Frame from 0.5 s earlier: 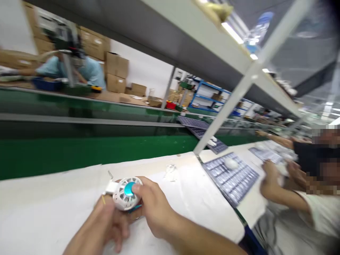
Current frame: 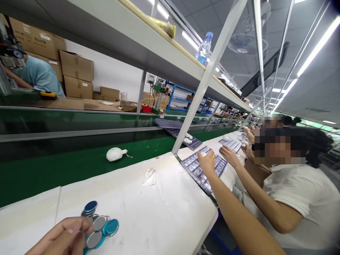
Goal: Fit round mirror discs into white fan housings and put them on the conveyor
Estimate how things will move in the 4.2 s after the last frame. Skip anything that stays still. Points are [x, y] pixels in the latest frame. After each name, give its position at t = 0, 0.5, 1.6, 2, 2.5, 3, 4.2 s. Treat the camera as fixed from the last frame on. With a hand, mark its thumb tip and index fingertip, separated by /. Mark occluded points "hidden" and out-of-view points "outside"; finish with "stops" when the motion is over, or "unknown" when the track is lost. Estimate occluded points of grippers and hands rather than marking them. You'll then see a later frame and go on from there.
white fan housing: [205, 154] [160, 171] [53, 237] [63, 236] [72, 239] [63, 251] hidden
white fan housing: hidden hidden [181, 169] [181, 169] [181, 169] [181, 169] [200, 159]
blue round mirror disc: hidden hidden [110, 232] [104, 226] [96, 233] [90, 249] hidden
right hand: [197, 151]/[200, 148] [158, 175]/[172, 153] [114, 237]/[112, 236] [107, 221]/[108, 222] [99, 230]/[95, 234] [93, 236]/[85, 218] [192, 156]/[202, 151]

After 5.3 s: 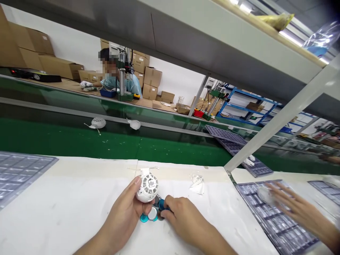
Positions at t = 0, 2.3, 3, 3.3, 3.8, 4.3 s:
white fan housing: [147, 187] hidden outside stops
white fan housing: [267, 195] [281, 194] [142, 189] [140, 187] [153, 194] [152, 197]
blue round mirror disc: [163, 205] hidden [131, 140] hidden hidden hidden
right hand: [166, 209]/[165, 213] [268, 184]/[292, 186] [164, 197]/[163, 186] [168, 205]/[166, 207] [165, 202]/[162, 200] [164, 200]/[162, 200]

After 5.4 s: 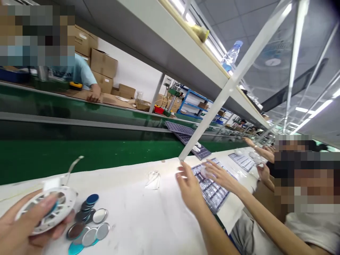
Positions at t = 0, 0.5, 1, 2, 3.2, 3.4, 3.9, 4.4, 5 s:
white fan housing: [206, 171] [205, 171] [25, 224] [43, 234] outside outside [37, 196] hidden hidden
blue round mirror disc: hidden hidden hidden [94, 221] [90, 245] [86, 251] hidden hidden hidden
right hand: [178, 175]/[180, 165] [200, 167]/[210, 164] [96, 213]/[101, 196] [95, 216]/[100, 215] [86, 241]/[93, 204] [78, 249]/[85, 211] [119, 186]/[119, 183] [112, 202]/[109, 203] [113, 196]/[110, 199]

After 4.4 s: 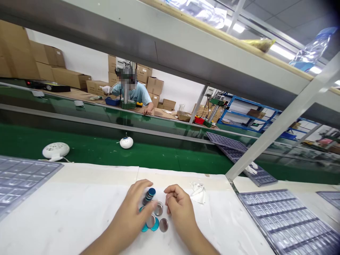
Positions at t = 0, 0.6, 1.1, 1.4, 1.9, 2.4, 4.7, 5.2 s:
white fan housing: hidden hidden [277, 202] [276, 200] [153, 196] [150, 193] [163, 212] [152, 131]
blue round mirror disc: hidden hidden hidden hidden [170, 209] [169, 214] [158, 221] [132, 126]
left hand: [154, 199]/[154, 187] [161, 224]/[162, 193] unknown
right hand: [167, 196]/[165, 196] [170, 191]/[167, 193] [262, 193]/[277, 190] [270, 189]/[282, 190] [165, 197]/[168, 177] [170, 214]/[173, 211] [159, 220]/[157, 194] [175, 191]/[174, 191]

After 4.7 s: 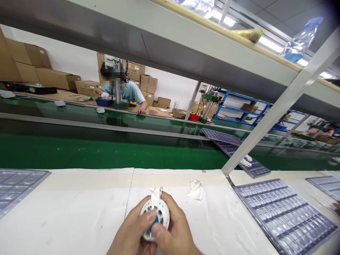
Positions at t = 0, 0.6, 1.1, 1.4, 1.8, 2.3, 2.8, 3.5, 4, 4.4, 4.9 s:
white fan housing: [155, 216] [23, 133] stops
white fan housing: hidden hidden [272, 194] [272, 188] [153, 205] [134, 197] [143, 200] [144, 208] [147, 222] [146, 218] [133, 184]
blue round mirror disc: [154, 223] [124, 127] [124, 127] [124, 127] [124, 127] hidden hidden hidden hidden hidden hidden
blue round mirror disc: hidden hidden hidden hidden hidden [158, 206] [159, 210] [153, 213] [151, 230] [151, 223] [144, 176]
left hand: [155, 204]/[160, 207] [137, 185]/[145, 186] unknown
right hand: [153, 223]/[153, 195] [171, 190]/[170, 191] [263, 190]/[259, 187] [270, 180]/[276, 178] [149, 225]/[163, 175] [158, 209]/[157, 216] [163, 208]/[162, 209] [157, 211]/[156, 213] [150, 225]/[149, 198] [142, 233]/[148, 196] [172, 185]/[172, 190]

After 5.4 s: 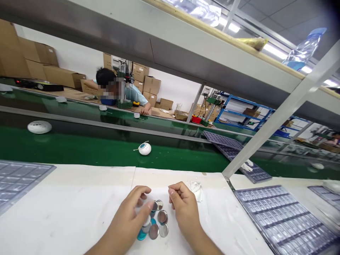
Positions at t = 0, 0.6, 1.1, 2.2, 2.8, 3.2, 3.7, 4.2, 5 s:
pile of round mirror discs: [154, 222] [154, 222] [155, 216] [153, 214] [153, 214] [153, 214] [157, 212] [156, 211] [153, 205]
left hand: [151, 198]/[152, 194] [147, 232]/[154, 201] [137, 223]/[144, 223] [132, 221]/[136, 226] [127, 229]/[137, 228] [126, 232]/[137, 231] [144, 221]/[149, 228] [149, 225]/[154, 228] [145, 216]/[149, 221]
right hand: [170, 188]/[168, 194] [166, 234]/[163, 218] [170, 222]/[168, 214] [169, 225]/[167, 222] [165, 236]/[160, 228] [167, 235]/[164, 226] [168, 220]/[166, 213] [162, 224]/[161, 219] [162, 206]/[158, 203]

